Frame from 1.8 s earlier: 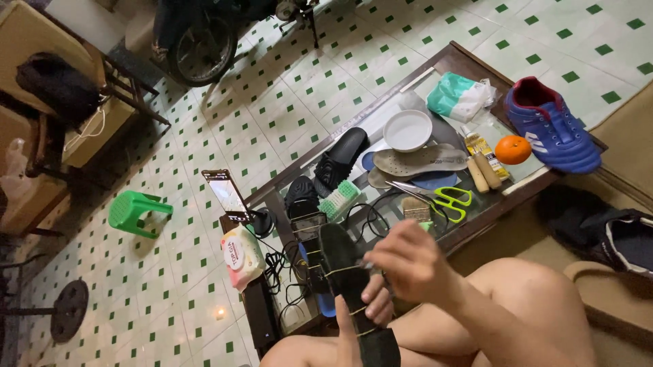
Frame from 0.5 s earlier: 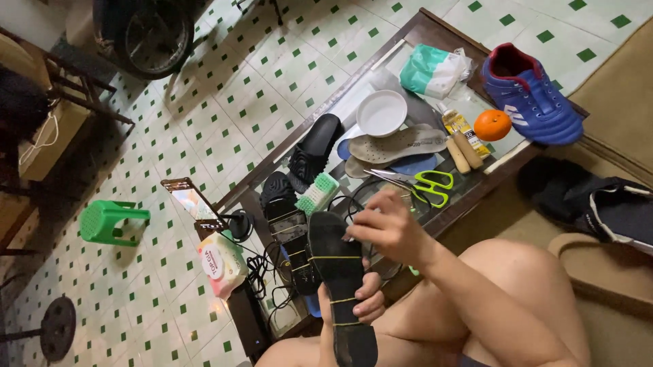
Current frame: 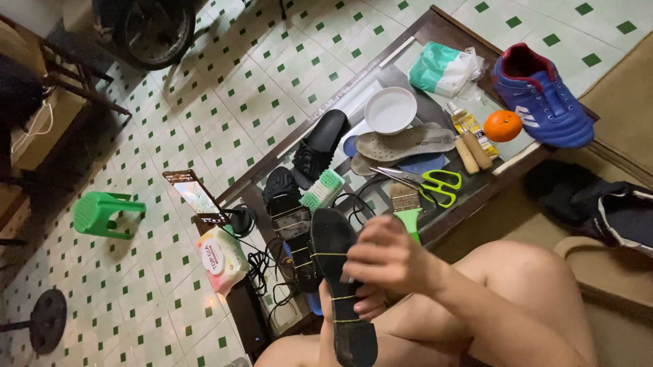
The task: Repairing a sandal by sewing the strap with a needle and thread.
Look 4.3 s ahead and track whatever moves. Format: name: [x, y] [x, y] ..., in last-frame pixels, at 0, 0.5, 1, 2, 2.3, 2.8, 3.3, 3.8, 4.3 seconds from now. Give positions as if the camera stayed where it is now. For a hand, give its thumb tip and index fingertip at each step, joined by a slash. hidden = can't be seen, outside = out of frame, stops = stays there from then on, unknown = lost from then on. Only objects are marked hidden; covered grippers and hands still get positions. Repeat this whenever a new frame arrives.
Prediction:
black sandal wrapped with rubber bands: [341, 285] [338, 276] [352, 263] [353, 262] [349, 263] [356, 263] [265, 266] [283, 257] [301, 251]
small reddish-brown sandpaper piece: [349, 273] [358, 236] [351, 223] [342, 228] [339, 229] [355, 198] [370, 185] [384, 181] [384, 183]
left hand: [333, 325]/[350, 330] [323, 267]/[357, 267] [343, 255]/[370, 255] [346, 259]/[372, 251] [345, 261]/[370, 253] [356, 256]/[371, 256] [244, 265]/[246, 255] [265, 251]/[267, 249] [290, 236]/[274, 245]
right hand: [351, 290]/[348, 263] [362, 234]/[356, 233] [356, 224]/[348, 216] [345, 226]/[341, 218] [344, 225]/[338, 217] [362, 201]/[354, 195] [375, 192]/[369, 175] [382, 186]/[384, 170] [383, 192]/[383, 175]

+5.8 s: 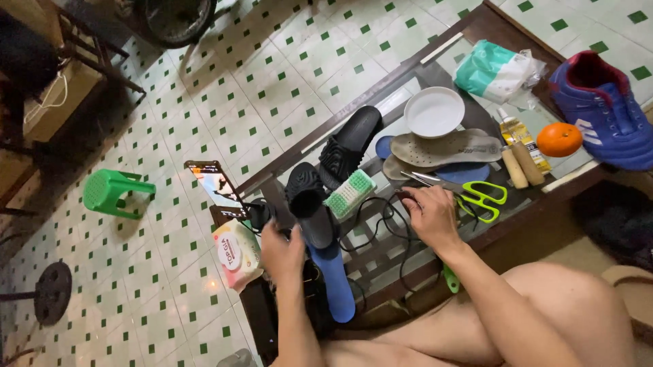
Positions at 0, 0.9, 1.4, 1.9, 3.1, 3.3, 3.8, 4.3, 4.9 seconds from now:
black sandal wrapped with rubber bands: [291, 250] [296, 285] stops
black slide sandal with ridged strap: [311, 204] [341, 267] [362, 268] [360, 257] [370, 255] [371, 255] [370, 249] [375, 248] [372, 240]
small reddish-brown sandpaper piece: [405, 198] [387, 242] [390, 230] [379, 259] [397, 232] [402, 226] [394, 232] stops
left hand: [297, 231]/[273, 223] [324, 245]/[322, 224] [352, 254]/[339, 226] [350, 254]/[334, 222] [343, 259]/[360, 240] [347, 256]/[360, 229] [362, 260]/[360, 218] [374, 266]/[361, 222] [378, 263]/[357, 218]
right hand: [403, 201]/[403, 190] [401, 242]/[390, 237] [386, 233]/[388, 231] [372, 257]/[375, 257] [396, 237]/[401, 242] [411, 229]/[406, 227] [402, 232]/[392, 226] [388, 239]/[386, 229] [389, 240]/[383, 234]

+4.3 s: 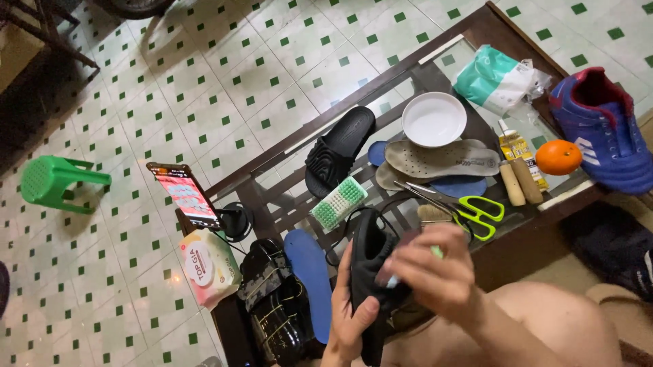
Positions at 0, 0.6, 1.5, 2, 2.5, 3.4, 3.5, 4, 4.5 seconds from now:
black slide sandal with ridged strap: [373, 277] [370, 268] [359, 315] outside [384, 325] outside outside outside [328, 352]
small reddish-brown sandpaper piece: [394, 267] [397, 264] [412, 305] outside outside outside outside [365, 336] [381, 286]
left hand: [374, 301]/[356, 243] [378, 298]/[352, 239] [350, 336]/[345, 266] outside/[363, 321] [337, 283]/[366, 282] outside outside [314, 340]/[352, 333] [323, 323]/[362, 314]
right hand: [390, 270]/[388, 259] [393, 274]/[386, 267] [416, 301]/[402, 301] [428, 358]/[410, 363] outside outside outside outside [369, 315]/[370, 312]

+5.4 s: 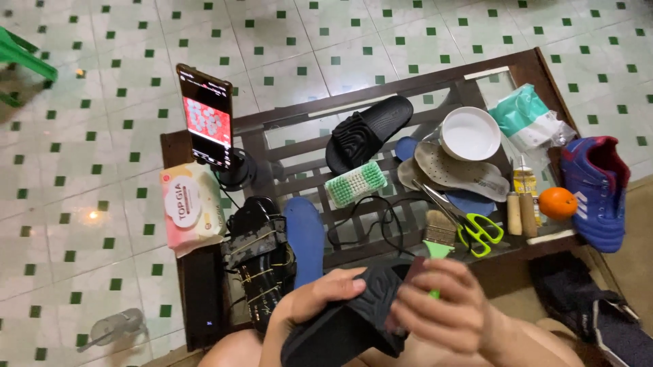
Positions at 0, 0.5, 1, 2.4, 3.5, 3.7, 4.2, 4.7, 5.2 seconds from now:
black slide sandal with ridged strap: [352, 314] [362, 318] [379, 275] [358, 286] [349, 265] [355, 266] [430, 249] [437, 237] [438, 225]
small reddish-brown sandpaper piece: [408, 283] [412, 285] [425, 276] [434, 291] [400, 312] [402, 288] hidden hidden hidden
left hand: [358, 285]/[384, 287] [363, 293]/[391, 287] [365, 268]/[381, 239] [313, 259]/[344, 252] [295, 264]/[329, 233] [306, 265]/[342, 240] [262, 177]/[205, 156] [311, 195]/[300, 173] [267, 186]/[238, 166]
right hand: [397, 302]/[398, 299] [420, 275]/[417, 269] [440, 285]/[430, 276] [437, 285]/[438, 284] [410, 314]/[405, 310] [392, 305]/[377, 296] [439, 281]/[433, 261] [444, 271]/[442, 250] [442, 258]/[438, 240]

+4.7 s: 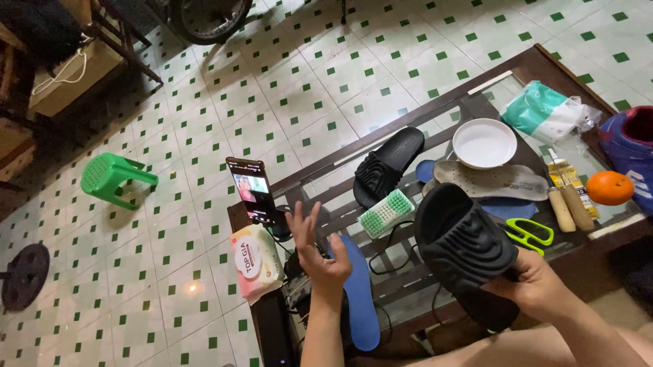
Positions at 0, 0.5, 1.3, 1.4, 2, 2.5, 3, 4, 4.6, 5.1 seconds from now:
black slide sandal with ridged strap: [467, 253] [468, 240] [471, 241] [471, 241] [470, 242] [470, 243] [429, 280] [386, 290] [408, 260] [417, 253]
left hand: [330, 235]/[312, 219] [298, 232]/[272, 220] [300, 226]/[254, 216] [300, 226]/[255, 216] [335, 232]/[311, 205] [322, 230]/[300, 207] [393, 265]/[417, 246] [349, 279]/[383, 263] [292, 231]/[256, 217] [328, 242]/[298, 214]
right hand: [483, 287]/[474, 266] [479, 273]/[471, 256] [481, 273]/[473, 253] [481, 273]/[473, 254] [480, 275]/[473, 254] [480, 275]/[472, 257] [444, 307]/[434, 294] [445, 300]/[442, 300] [432, 298]/[427, 291] [437, 292]/[433, 286]

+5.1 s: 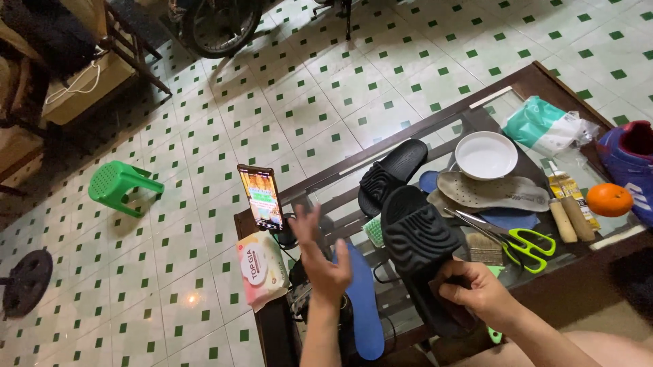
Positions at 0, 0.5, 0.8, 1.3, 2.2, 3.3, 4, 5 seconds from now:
black slide sandal with ridged strap: [423, 255] [427, 255] [417, 268] [391, 270] [398, 304] [424, 298] [438, 293] [431, 298]
small reddish-brown sandpaper piece: [456, 308] [457, 310] [450, 319] [454, 288] [457, 296] [463, 286] [475, 297] [490, 261]
left hand: [339, 241]/[312, 212] [343, 252]/[327, 225] [391, 267]/[399, 233] [359, 256]/[387, 246] [368, 271]/[386, 282] [398, 279]/[418, 269] [419, 288]/[436, 263] [400, 283]/[427, 275]
right hand: [444, 293]/[439, 287] [444, 293]/[440, 285] [440, 306]/[437, 298] [459, 292]/[455, 291] [459, 293]/[457, 289] [471, 299]/[463, 286] [478, 302]/[480, 301] [493, 270]/[491, 264]

